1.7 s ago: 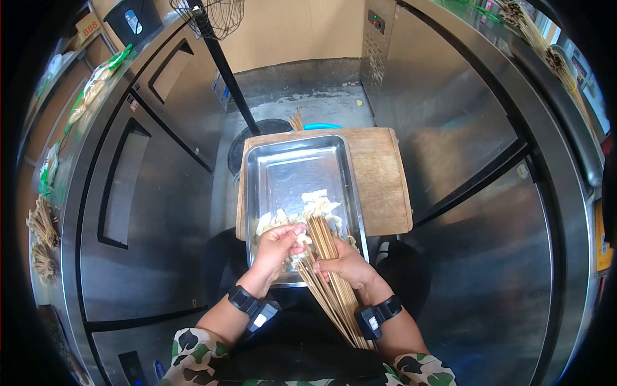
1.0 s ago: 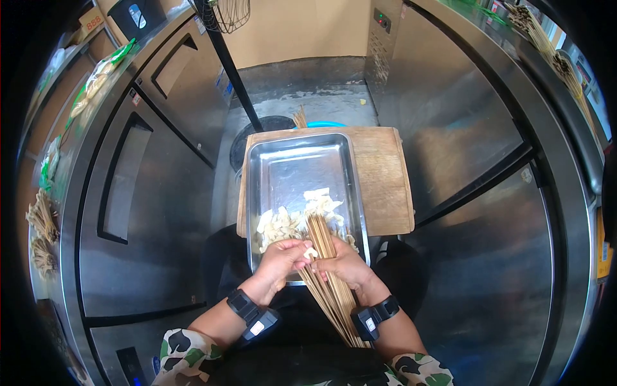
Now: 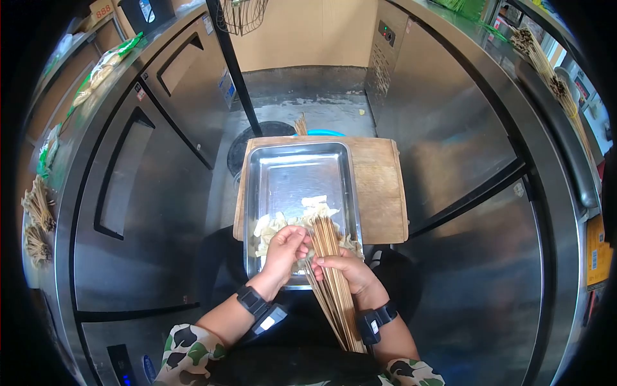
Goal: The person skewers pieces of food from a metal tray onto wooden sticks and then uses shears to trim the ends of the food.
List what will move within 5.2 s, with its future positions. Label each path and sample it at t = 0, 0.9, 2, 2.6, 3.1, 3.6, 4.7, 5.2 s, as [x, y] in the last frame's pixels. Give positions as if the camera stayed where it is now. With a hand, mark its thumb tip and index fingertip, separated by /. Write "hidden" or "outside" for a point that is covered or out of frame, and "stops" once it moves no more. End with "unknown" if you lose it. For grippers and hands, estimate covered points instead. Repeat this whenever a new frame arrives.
pale food slice: hidden hidden hidden [273, 239] [296, 235] [303, 244] [303, 247] [307, 256]
left hand: [306, 234]/[307, 231] [302, 242]/[303, 238] [276, 250]/[278, 243] [275, 243]/[275, 239] [294, 236]/[295, 228] [302, 246]/[305, 241] [300, 240]/[302, 241] [301, 248]/[303, 249]
right hand: [318, 260]/[315, 257] [318, 264]/[317, 254] [318, 265]/[320, 255] [315, 266]/[317, 255] [312, 269]/[314, 256] stops

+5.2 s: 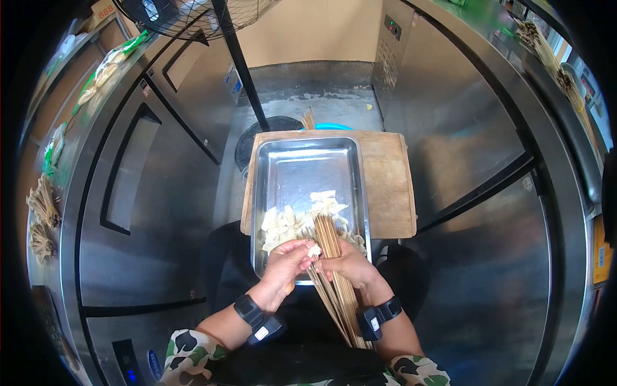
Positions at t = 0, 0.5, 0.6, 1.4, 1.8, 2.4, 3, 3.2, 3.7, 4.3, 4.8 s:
pale food slice: [314, 251] [307, 240] [308, 242] hidden hidden hidden hidden hidden hidden hidden hidden
left hand: [308, 243]/[311, 243] [303, 234]/[304, 235] [304, 236]/[305, 236] [314, 237]/[307, 232] [315, 236]/[315, 237] [306, 239]/[305, 238] [302, 239]/[299, 225] [304, 239]/[306, 235] [310, 242]/[311, 237] [286, 253]/[285, 248] [288, 256]/[288, 246]

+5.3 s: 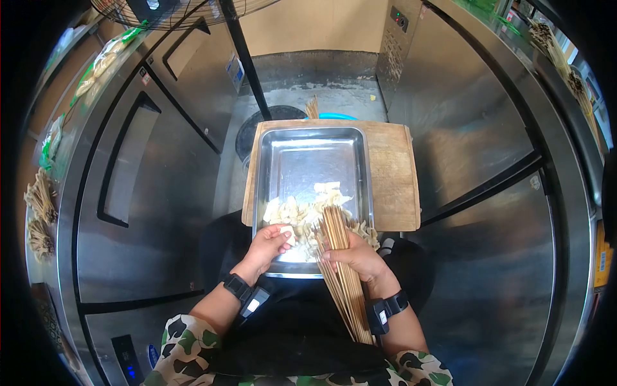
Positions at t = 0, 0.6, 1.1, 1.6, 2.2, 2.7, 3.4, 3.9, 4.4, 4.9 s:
bundle of wooden skewers: [344, 276] [342, 274] [332, 277] [319, 279] [319, 279] [325, 277] [342, 295] [327, 276] stops
large pale food slice: [287, 234] [295, 234] [293, 223] [299, 226] [290, 230] [304, 233] [303, 234] [299, 246] [291, 234] [279, 233]
left hand: [290, 236]/[291, 230] [291, 233]/[296, 227] [291, 226]/[291, 214] [297, 223]/[294, 220] [287, 222]/[288, 222] [307, 236]/[310, 233] [310, 241]/[314, 230] [297, 237]/[306, 232] [285, 229]/[292, 222] [272, 233]/[276, 227]
right hand: [325, 256]/[326, 244] [323, 256]/[324, 242] [317, 257]/[319, 243] [305, 259]/[306, 244] [304, 255]/[307, 244] [312, 258]/[321, 237] unknown

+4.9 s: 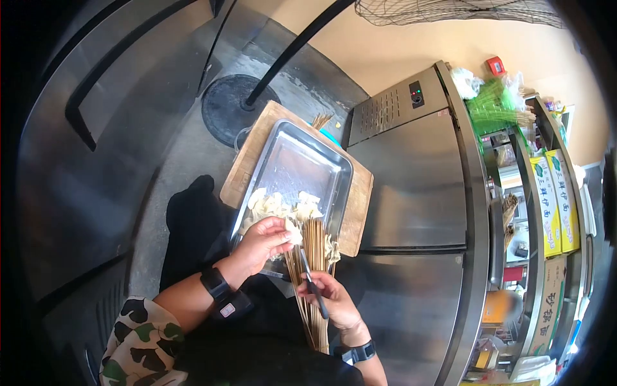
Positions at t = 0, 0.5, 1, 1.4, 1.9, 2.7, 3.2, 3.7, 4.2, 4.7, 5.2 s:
dark-handled shears: [312, 285] [305, 278] [304, 279] [306, 277] [305, 268] [302, 278] [301, 277] [297, 275] [298, 277] [299, 273] [329, 279]
large pale food slice: [294, 234] [297, 240] [295, 241] [296, 240] [296, 242] [295, 238] [293, 244] [291, 246] [290, 247] [292, 248] [278, 235]
left hand: [288, 232]/[289, 227] [289, 235]/[292, 235] [289, 236]/[291, 237] [289, 234]/[291, 233] [291, 236]/[294, 233] [288, 237]/[290, 233] [290, 242]/[290, 239] [288, 246]/[289, 238] [287, 246]/[289, 238] [287, 250]/[289, 233] [278, 226]/[280, 224]
right hand: [306, 295]/[304, 277] [296, 284]/[299, 274] [295, 284]/[295, 276] [297, 282]/[295, 275] [306, 284]/[312, 270] [292, 282]/[291, 275] [290, 283]/[292, 278] [288, 284]/[296, 277] [291, 284]/[298, 278] [291, 280]/[300, 275] [315, 275]/[321, 267]

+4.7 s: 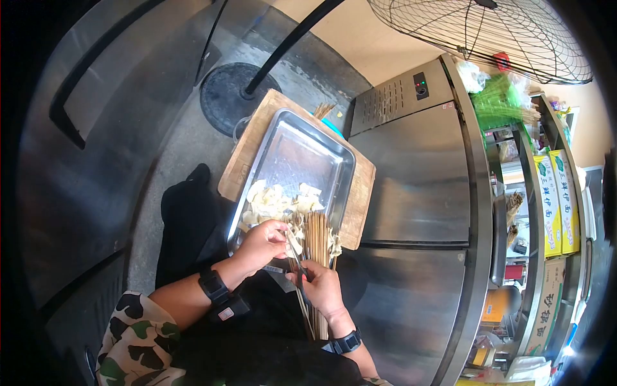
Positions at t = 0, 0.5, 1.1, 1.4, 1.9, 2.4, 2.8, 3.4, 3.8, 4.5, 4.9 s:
bundle of wooden skewers: [313, 272] [313, 272] [313, 272] [313, 272] [310, 284] [306, 281] [318, 283] [324, 280] [317, 278] [305, 289] [307, 285]
dark-handled shears: [299, 269] [330, 276] [494, 342] [483, 340] [482, 355] [482, 355] hidden hidden hidden hidden hidden
large pale food slice: [292, 243] [278, 230] hidden hidden hidden hidden hidden hidden hidden hidden hidden
left hand: [287, 245]/[289, 228] [278, 220]/[280, 218] [269, 230]/[276, 205] [282, 227]/[284, 221] [305, 250]/[310, 245] [307, 256]/[312, 248] [306, 256]/[314, 246] [304, 255]/[314, 246] [303, 251]/[308, 251] [301, 236]/[301, 241] [304, 235]/[303, 244]
right hand: [291, 276]/[300, 271] [316, 272]/[322, 263] [494, 341]/[501, 338] [484, 344]/[492, 337] [316, 277]/[330, 261] [310, 275]/[326, 258] [318, 273]/[324, 260] [324, 274]/[328, 260] [308, 271]/[306, 267] [404, 272]/[406, 259] [321, 248]/[324, 238]

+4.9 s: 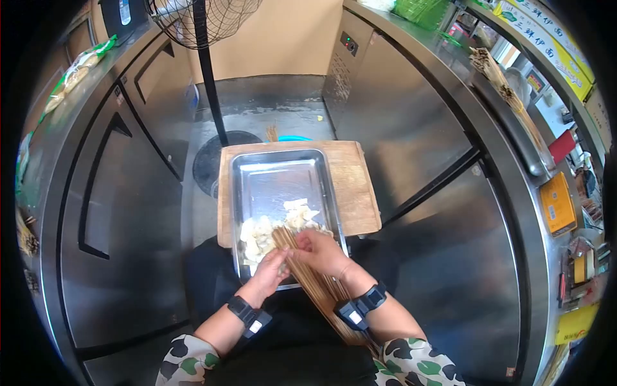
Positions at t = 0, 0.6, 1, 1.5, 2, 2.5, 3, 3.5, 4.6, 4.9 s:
bundle of wooden skewers: [318, 288] [327, 274] [330, 276] stops
large pale food slice: hidden hidden hidden hidden hidden [289, 243] [288, 236] [290, 236] [282, 232] [287, 234]
left hand: [284, 246]/[291, 253] [299, 238]/[303, 244] [303, 239]/[306, 243] [301, 240]/[302, 240] [285, 234]/[287, 231] [283, 243]/[283, 237] [287, 239]/[286, 231] stops
right hand: [294, 250]/[299, 239] [311, 245]/[307, 236] [315, 251]/[308, 243] [314, 254]/[310, 246] [312, 256]/[308, 244] [312, 255]/[309, 244] [310, 255]/[305, 245] [308, 256]/[303, 244] stops

